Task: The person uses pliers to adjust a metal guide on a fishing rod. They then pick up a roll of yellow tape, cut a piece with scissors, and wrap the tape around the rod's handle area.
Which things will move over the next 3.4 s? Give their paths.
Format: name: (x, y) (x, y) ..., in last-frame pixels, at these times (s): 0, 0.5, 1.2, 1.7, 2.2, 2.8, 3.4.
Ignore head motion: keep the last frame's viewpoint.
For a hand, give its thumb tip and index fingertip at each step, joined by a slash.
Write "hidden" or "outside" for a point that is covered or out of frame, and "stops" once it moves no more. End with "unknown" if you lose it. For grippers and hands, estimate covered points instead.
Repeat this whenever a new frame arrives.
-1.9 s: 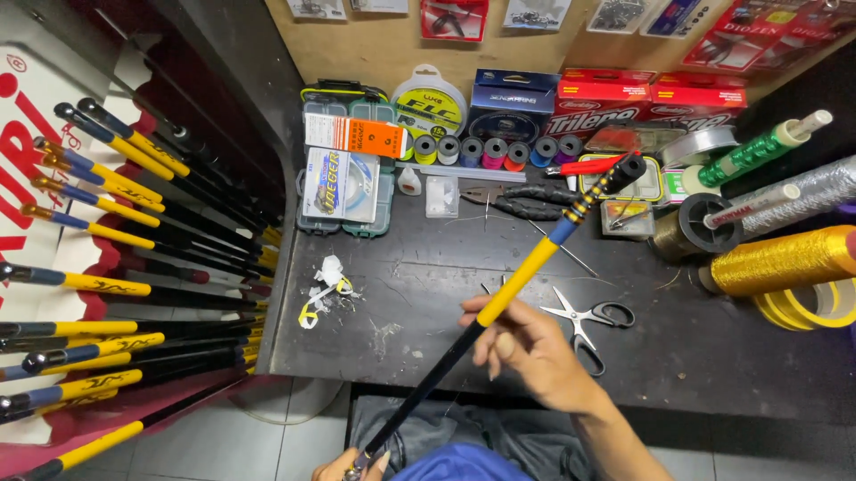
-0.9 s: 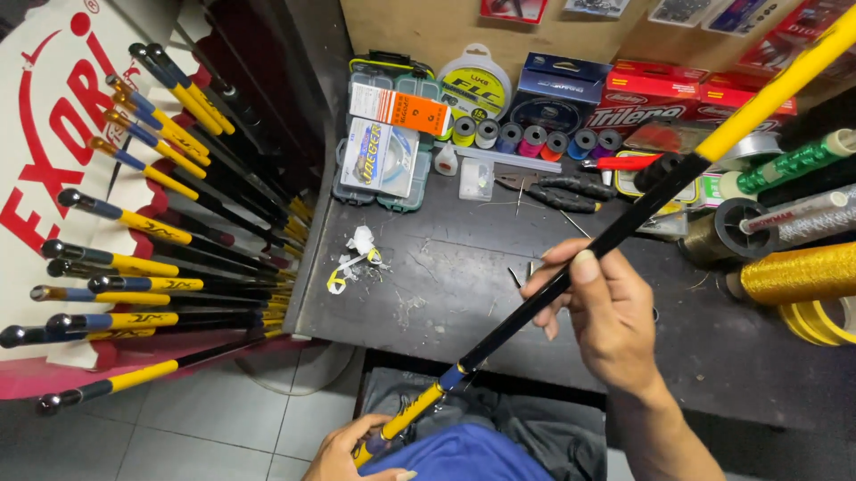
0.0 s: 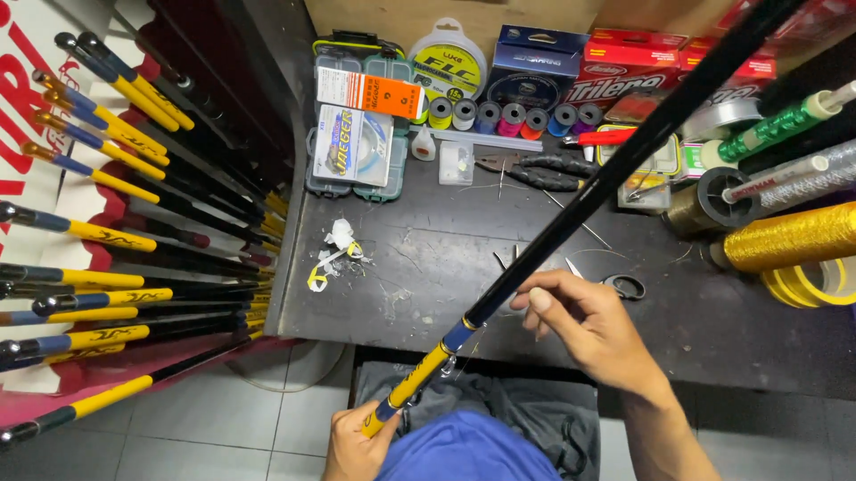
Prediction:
black and yellow telescopic fishing rod: (555, 234) (506, 219) (386, 125) (361, 103) (329, 99) (321, 104) (315, 112)
left hand: (400, 415)/(381, 432) (420, 394)/(391, 426) (405, 271)/(398, 291) (391, 274)/(372, 248) (379, 275)/(359, 252) (374, 275)/(354, 251) (374, 275)/(351, 255)
right hand: (534, 296)/(517, 295) (469, 346)/(456, 286) (358, 158)/(364, 71) (319, 105)/(314, 23) (276, 71)/outside (255, 54)/outside (258, 48)/outside

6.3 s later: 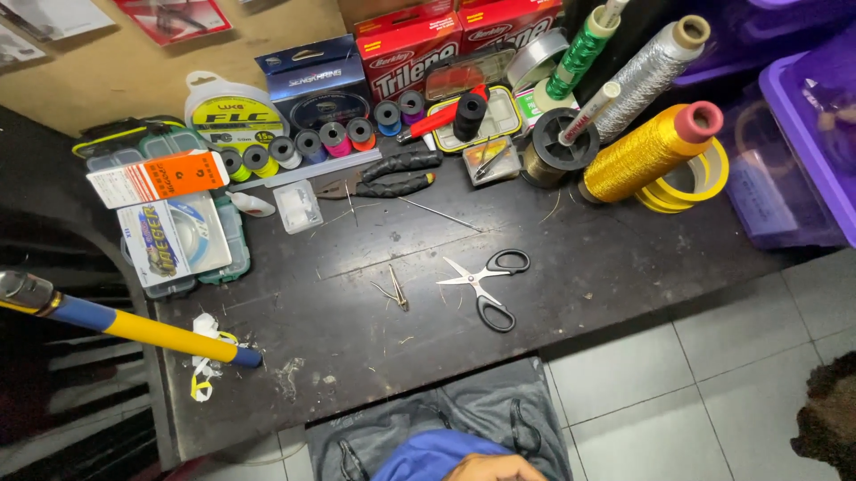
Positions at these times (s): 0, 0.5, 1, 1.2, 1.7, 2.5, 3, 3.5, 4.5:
narrow yellow tape roll: (677, 184) (677, 184) (677, 184) (677, 184) (677, 184) (677, 184) (669, 198) (682, 195) (726, 254)
wider yellow tape roll: (689, 170) (689, 170) (689, 170) (699, 179) (726, 180) (740, 183) (718, 178) (716, 181) (747, 246)

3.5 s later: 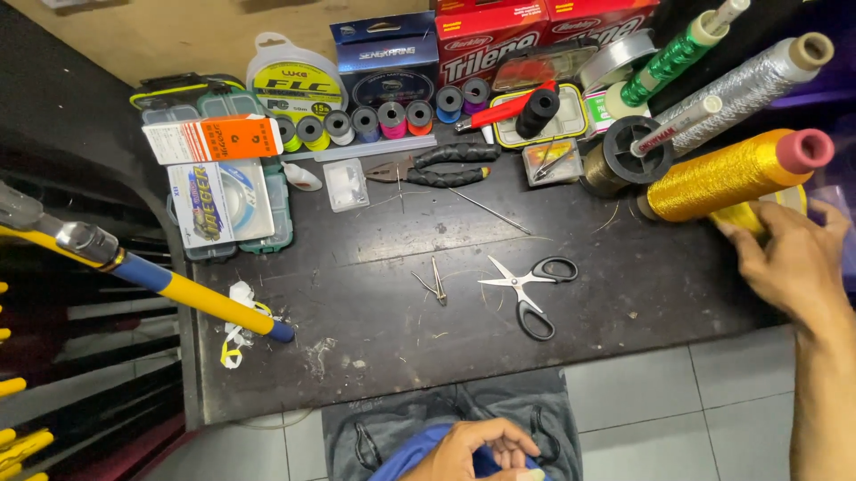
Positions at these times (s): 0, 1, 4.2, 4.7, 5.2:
narrow yellow tape roll: (742, 218) (801, 290) (471, 339) (419, 190) (411, 51)
wider yellow tape roll: (780, 207) (822, 284) hidden hidden hidden
left hand: (528, 470)/(537, 455) (586, 473)/(584, 442) (488, 394)/(490, 380) (363, 237)/(395, 220) (343, 60)/outside
right hand: (724, 226)/(745, 233) outside/(852, 328) unknown

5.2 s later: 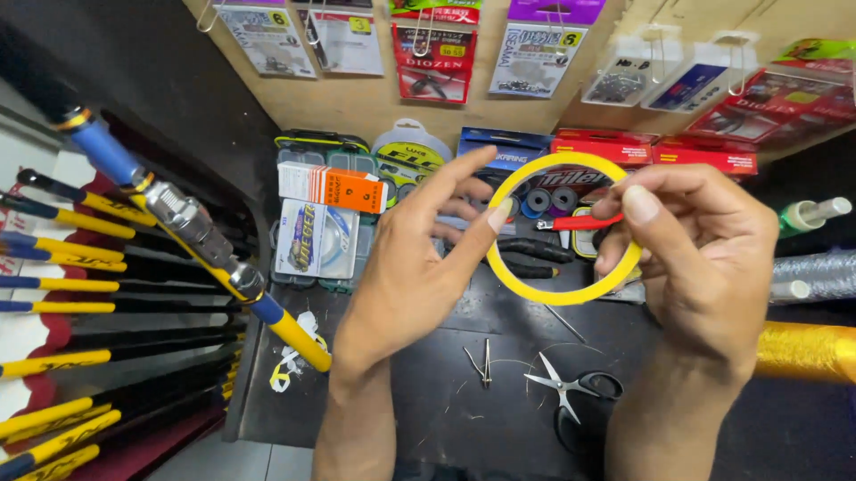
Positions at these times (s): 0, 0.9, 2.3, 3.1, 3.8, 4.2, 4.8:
narrow yellow tape roll: (564, 228) (534, 231) (538, 218) (537, 219) (527, 203) (534, 206) (557, 230)
left hand: (502, 214)/(496, 153) (517, 303)/(544, 146) (504, 256)/(555, 161) (507, 257)/(555, 161) (554, 259)/(525, 128) (563, 267)/(556, 144) (596, 278)/(562, 150)
right hand: (627, 198)/(625, 190) (618, 188)/(603, 212) (590, 230)/(585, 214) (592, 215)/(591, 211) (606, 245)/(605, 221) (595, 252)/(602, 231) (624, 236)/(621, 236)

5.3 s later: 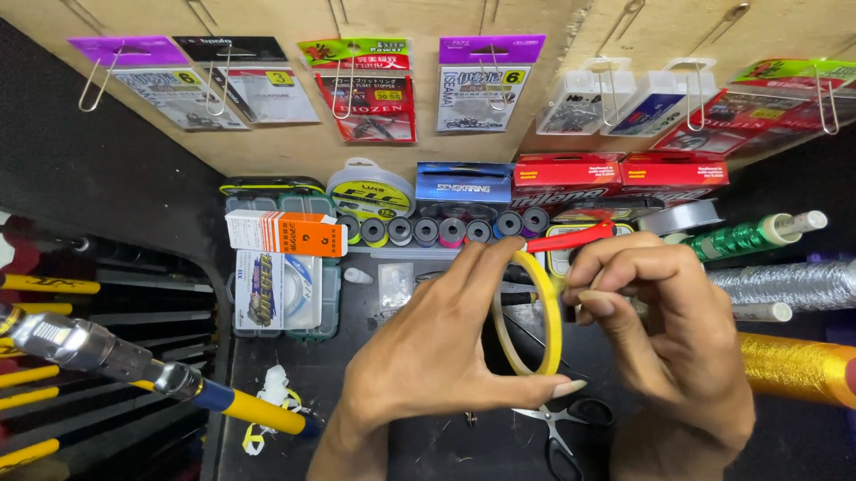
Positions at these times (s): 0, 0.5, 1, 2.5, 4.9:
black and yellow telescopic fishing rod: (144, 369) (144, 369) (144, 369) (62, 364) (520, 443)
narrow yellow tape roll: (528, 318) (515, 285) (534, 300) (660, 342) (621, 438)
left hand: (568, 392)/(527, 243) (557, 348)/(500, 211) (579, 356)/(508, 215) (29, 318)/outside outside
right hand: (594, 300)/(607, 286) (544, 321)/(550, 253) (558, 317)/(566, 282) (784, 355)/(765, 331) (644, 462)/(684, 380)

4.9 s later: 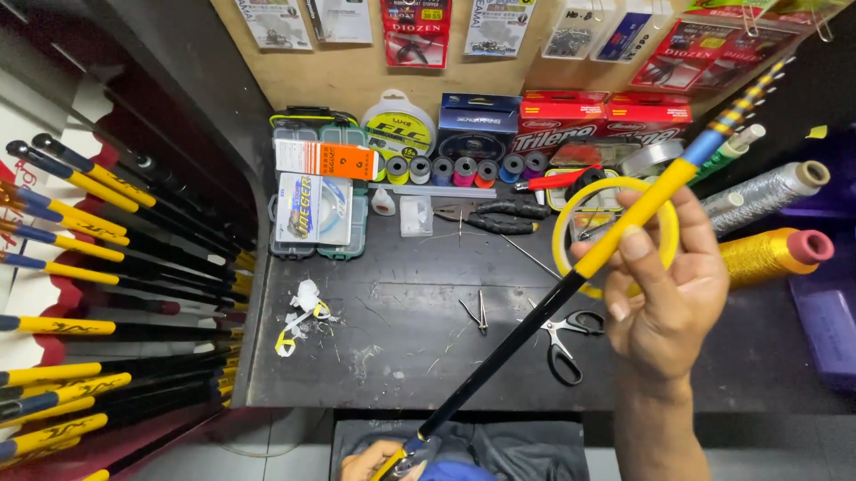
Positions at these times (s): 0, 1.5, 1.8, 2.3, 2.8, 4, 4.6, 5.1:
black and yellow telescopic fishing rod: (528, 327) (564, 286) (559, 289) (547, 284) (558, 291) (553, 285) (541, 286) (537, 285)
narrow yellow tape roll: (615, 238) (580, 382) (581, 386) (565, 391) (589, 401) (577, 386) (577, 377) (576, 356)
left hand: (427, 467)/(413, 465) (507, 415)/(488, 367) (511, 417)/(481, 363) (545, 468)/(484, 395) (526, 416)/(492, 378) (519, 400)/(509, 370) (503, 401)/(497, 363) (502, 411)/(490, 364)
right hand: (632, 235)/(659, 190) (539, 371)/(538, 374) (541, 380)/(538, 381) (527, 458)/(540, 399) (558, 402)/(549, 382) (543, 384)/(558, 370) (547, 381)/(567, 365) (569, 382)/(572, 387)

